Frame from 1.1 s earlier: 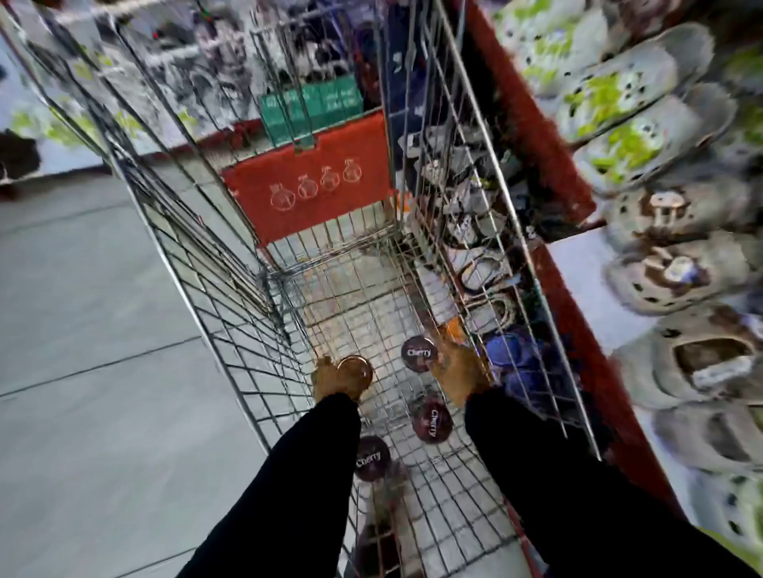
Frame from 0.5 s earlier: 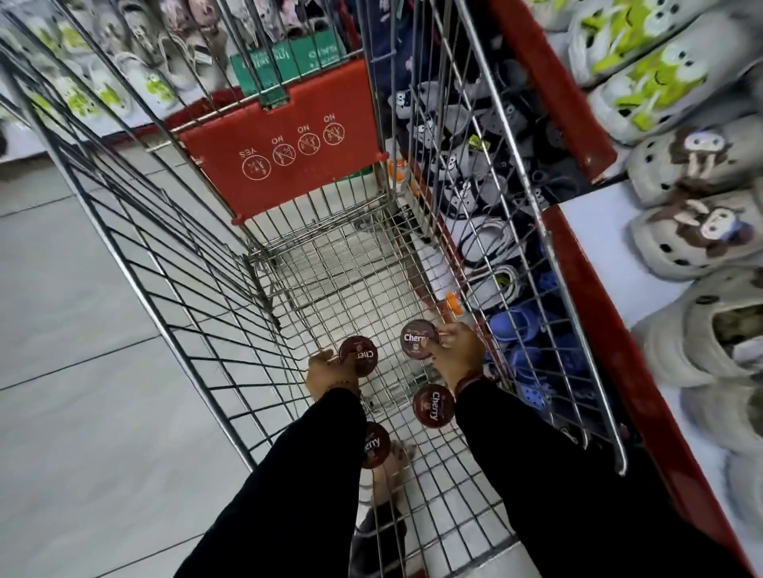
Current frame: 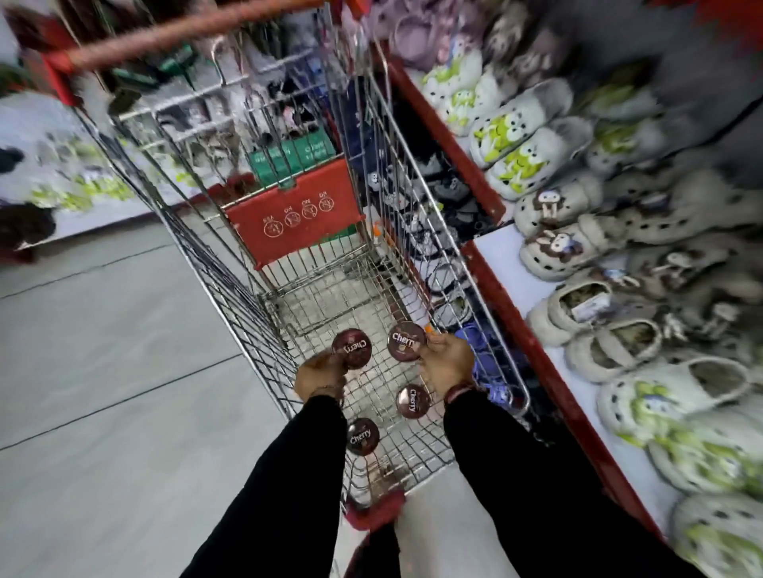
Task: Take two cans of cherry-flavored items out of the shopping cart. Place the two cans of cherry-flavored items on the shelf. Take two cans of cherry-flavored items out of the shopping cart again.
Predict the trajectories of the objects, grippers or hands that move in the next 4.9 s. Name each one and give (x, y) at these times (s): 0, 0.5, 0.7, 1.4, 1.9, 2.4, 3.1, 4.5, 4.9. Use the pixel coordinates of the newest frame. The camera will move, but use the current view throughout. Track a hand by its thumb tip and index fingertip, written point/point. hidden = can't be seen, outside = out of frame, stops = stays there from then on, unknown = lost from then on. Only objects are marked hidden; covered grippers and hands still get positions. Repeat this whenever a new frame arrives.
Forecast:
round maroon Cherry tin: (352, 348) (429, 343) (602, 353) hidden hidden hidden hidden hidden hidden
round maroon Cherry tin: (405, 341) (526, 340) (758, 359) hidden hidden hidden hidden hidden hidden
left hand: (340, 346)/(335, 351) (412, 345)/(394, 330) (555, 353)/(519, 324) unknown
right hand: (418, 352)/(428, 345) (556, 367)/(560, 352) outside unknown

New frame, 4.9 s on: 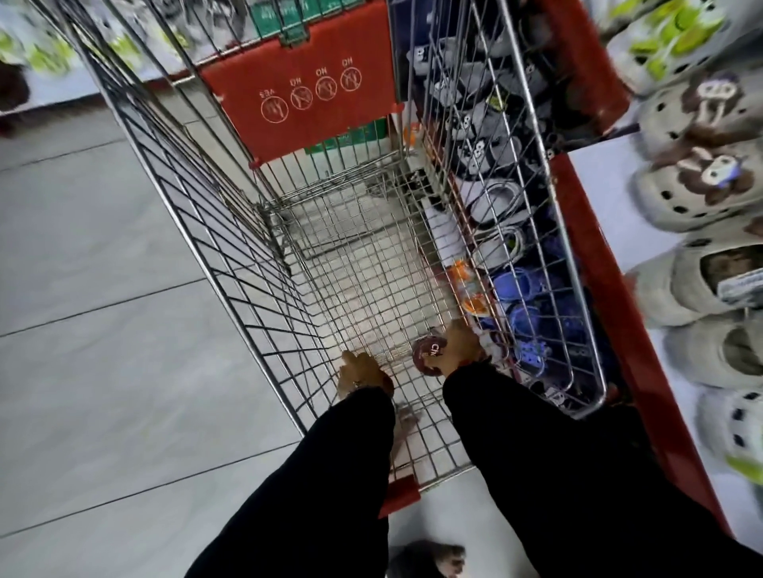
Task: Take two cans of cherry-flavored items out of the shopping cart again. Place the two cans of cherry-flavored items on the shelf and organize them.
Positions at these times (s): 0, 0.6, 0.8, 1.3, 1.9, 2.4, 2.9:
round maroon Cherry tin: (384, 384) (387, 350) (392, 320) (523, 275) hidden hidden hidden
round maroon Cherry tin: (430, 354) (451, 329) (467, 305) (719, 286) hidden hidden hidden
left hand: (377, 377)/(365, 368) (381, 342)/(373, 353) (378, 324)/(369, 326) (504, 304)/(462, 283) unknown
right hand: (425, 358)/(452, 334) (465, 332)/(469, 331) (485, 315)/(480, 314) outside/(747, 323) unknown

